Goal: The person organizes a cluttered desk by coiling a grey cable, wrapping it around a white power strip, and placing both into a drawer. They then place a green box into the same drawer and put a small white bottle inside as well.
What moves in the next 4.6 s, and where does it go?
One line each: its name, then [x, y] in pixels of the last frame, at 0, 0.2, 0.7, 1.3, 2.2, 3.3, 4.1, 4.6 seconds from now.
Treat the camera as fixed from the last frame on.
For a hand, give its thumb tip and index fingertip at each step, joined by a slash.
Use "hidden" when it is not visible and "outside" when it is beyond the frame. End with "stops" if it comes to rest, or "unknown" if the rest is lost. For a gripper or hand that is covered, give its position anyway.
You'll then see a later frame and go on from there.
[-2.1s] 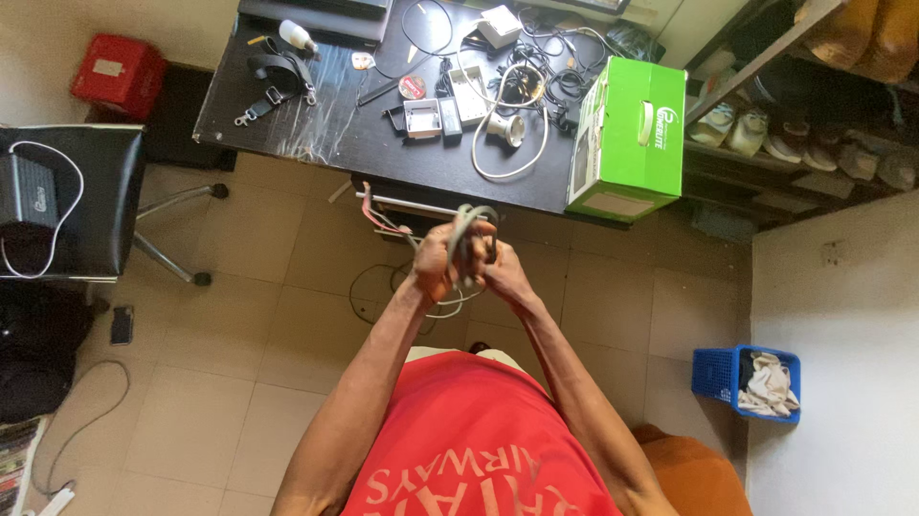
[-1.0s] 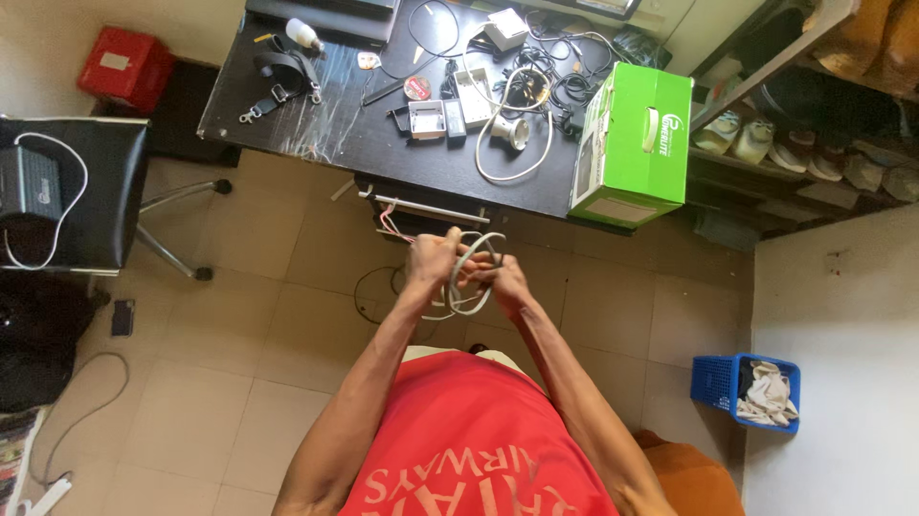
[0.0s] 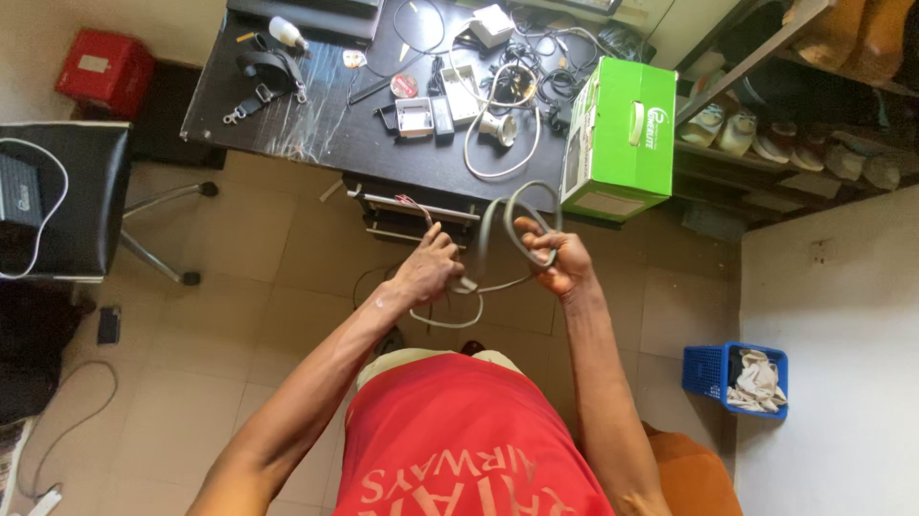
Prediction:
grey cable: [510, 236] [517, 232] [437, 210] [451, 221] [450, 159] [459, 262] [454, 258] [466, 232]
left hand: [446, 277]/[460, 273] [474, 267]/[477, 262] [406, 206]/[425, 212] [387, 205]/[397, 225] [391, 183]/[411, 186] [449, 237]/[456, 253] [463, 227]/[469, 244] [451, 205]/[486, 226]
right hand: [538, 239]/[521, 224] [560, 218]/[546, 217] [473, 240]/[453, 279] [539, 227]/[547, 210] [525, 253]/[526, 243] [466, 268]/[470, 262] [474, 240]/[478, 223] [492, 229]/[489, 230]

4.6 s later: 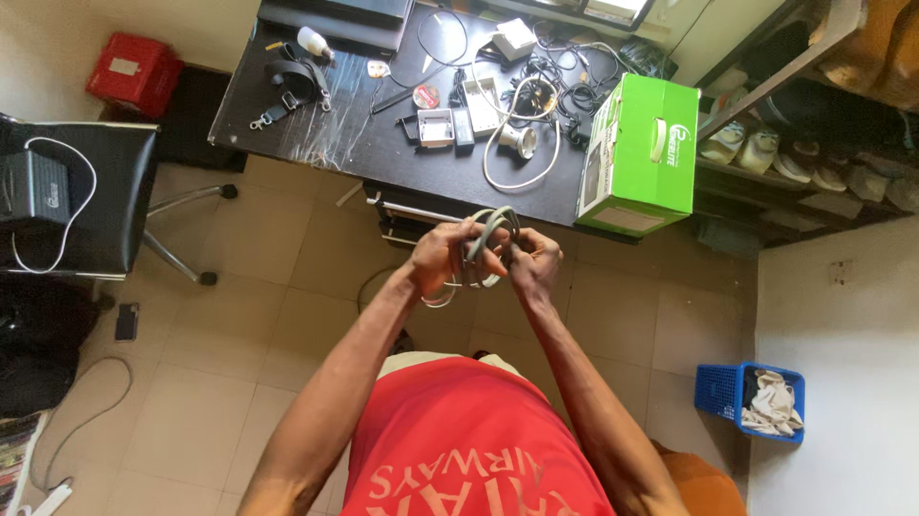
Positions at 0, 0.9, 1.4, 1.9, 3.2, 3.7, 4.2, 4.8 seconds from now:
grey cable: [482, 241] [477, 243] [490, 217] [481, 210] [474, 232] [471, 235] [441, 279] [457, 271]
left hand: [469, 214]/[503, 236] [435, 204]/[455, 234] [447, 175]/[462, 196] [417, 169]/[429, 196] [410, 217]/[413, 229] [393, 221]/[423, 222] [490, 319]/[500, 316] [374, 232]/[395, 230]
right hand: [508, 239]/[505, 239] [499, 249]/[494, 257] [464, 275]/[465, 264] [465, 237]/[445, 240] [497, 228]/[480, 228] [535, 250]/[521, 248] [493, 241]/[481, 255] [518, 270]/[510, 274]

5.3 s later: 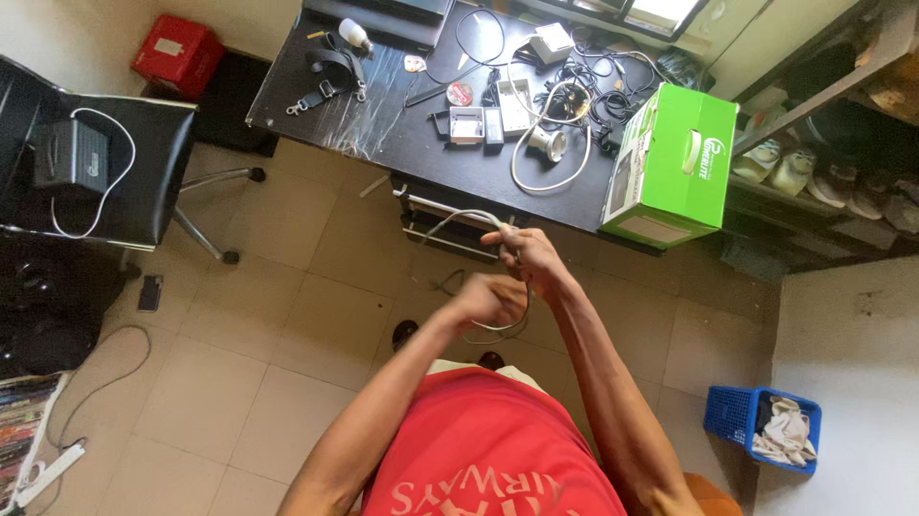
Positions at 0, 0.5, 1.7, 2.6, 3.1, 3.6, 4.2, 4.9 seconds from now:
grey cable: [491, 225] [508, 275] [541, 223] [566, 266] [518, 247] [567, 245] [545, 212] [507, 211]
left hand: [513, 297]/[526, 289] [444, 236]/[446, 234] [484, 258]/[481, 244] [499, 283]/[486, 283] [515, 224]/[549, 236] [548, 273]/[551, 290] [508, 235]/[517, 247] [482, 194]/[488, 226]
right hand: [503, 226]/[487, 240] [566, 293]/[549, 268] [648, 234]/[638, 239] [650, 237]/[653, 232] [567, 256]/[551, 269] [629, 230]/[611, 242] [578, 240]/[568, 242] [512, 241]/[507, 231]

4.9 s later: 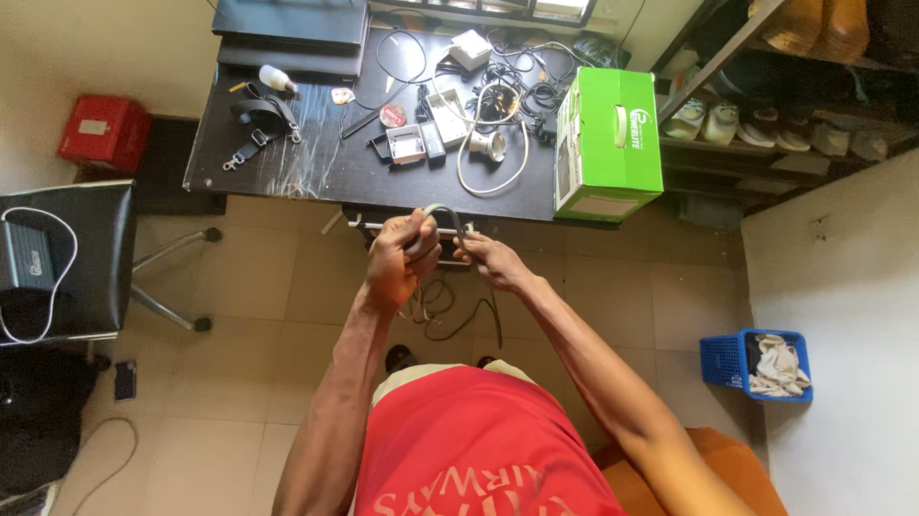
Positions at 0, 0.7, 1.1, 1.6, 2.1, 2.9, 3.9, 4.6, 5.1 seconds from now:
grey cable: [448, 218] [437, 225] [452, 176] [392, 238] [444, 288] [423, 311] [460, 282] [461, 290] [482, 270]
left hand: [413, 207]/[425, 237] [353, 188]/[368, 211] [343, 168]/[361, 193] [449, 252]/[450, 261] [449, 266]/[458, 284] [370, 217]/[390, 216] [467, 264]/[477, 271] [480, 276]/[488, 274] [482, 252]/[493, 280]
right hand: [464, 246]/[457, 236] [477, 310]/[484, 314] [518, 278]/[517, 277] [448, 310]/[463, 320] [484, 270]/[488, 289] [493, 270]/[499, 283] [489, 242]/[490, 256] [484, 252]/[490, 255] [522, 224]/[519, 248]

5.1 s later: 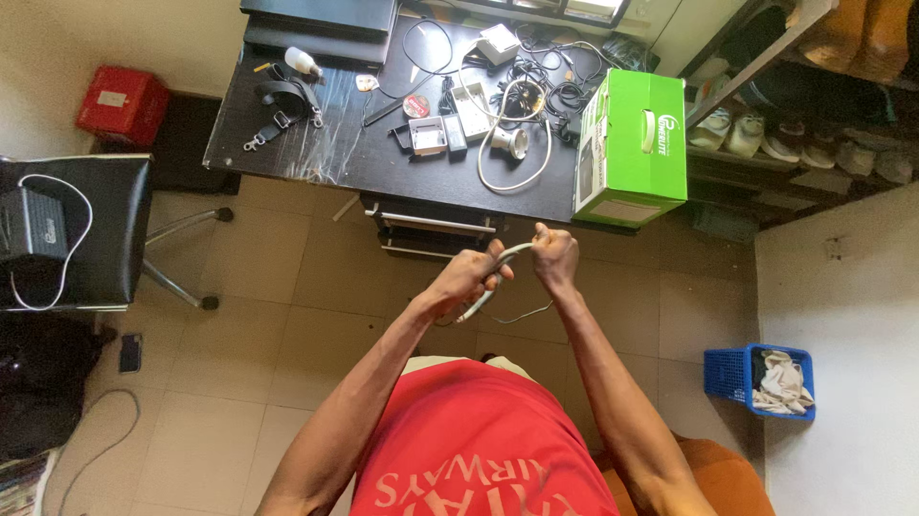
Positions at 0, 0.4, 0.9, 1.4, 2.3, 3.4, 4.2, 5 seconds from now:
grey cable: [495, 268] [506, 273] [516, 281] [518, 267] [502, 238] [509, 248] [513, 273] [471, 203]
left hand: [498, 250]/[507, 280] [475, 236]/[490, 260] [493, 244]/[496, 259] [482, 236]/[485, 242] [469, 213]/[472, 224] [501, 251]/[506, 273] [506, 251]/[510, 267] [432, 171]/[451, 183]
right hand: [538, 223]/[533, 248] [533, 217]/[529, 249] [542, 217]/[535, 234] [526, 215]/[543, 217] [453, 292]/[452, 290] [512, 247]/[521, 225] [534, 251]/[532, 239] [507, 263]/[511, 260]

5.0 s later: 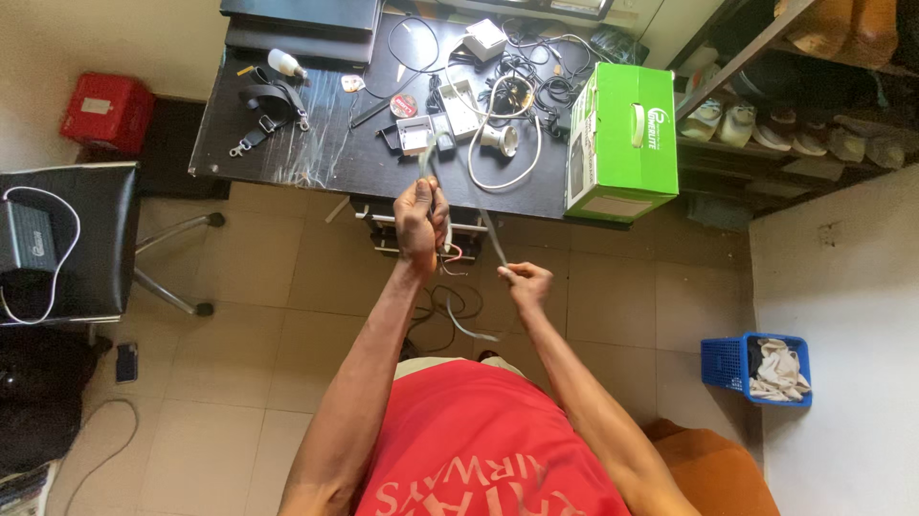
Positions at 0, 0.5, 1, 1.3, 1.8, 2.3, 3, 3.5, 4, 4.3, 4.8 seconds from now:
grey cable: [462, 208] [430, 278] [451, 223] [484, 237] [484, 243] [475, 253] [400, 242] [349, 177] [353, 131] [390, 9] [438, 57]
left hand: [421, 179]/[440, 191] [424, 184]/[437, 198] [373, 184]/[383, 194] [419, 208]/[429, 222] [432, 225]/[440, 246] [470, 244]/[468, 266] [395, 256]/[399, 266] [245, 176]/[267, 202] [307, 127]/[322, 126] [366, 29]/[366, 12] [430, 112]/[425, 99]
right hand: [500, 266]/[504, 263] [461, 291]/[461, 288] [492, 262]/[486, 276] [513, 226]/[504, 222] [527, 202]/[544, 232] [506, 239]/[506, 246] [440, 269]/[446, 254] [387, 276]/[381, 253] [405, 87]/[390, 87] outside [460, 66]/[470, 81]

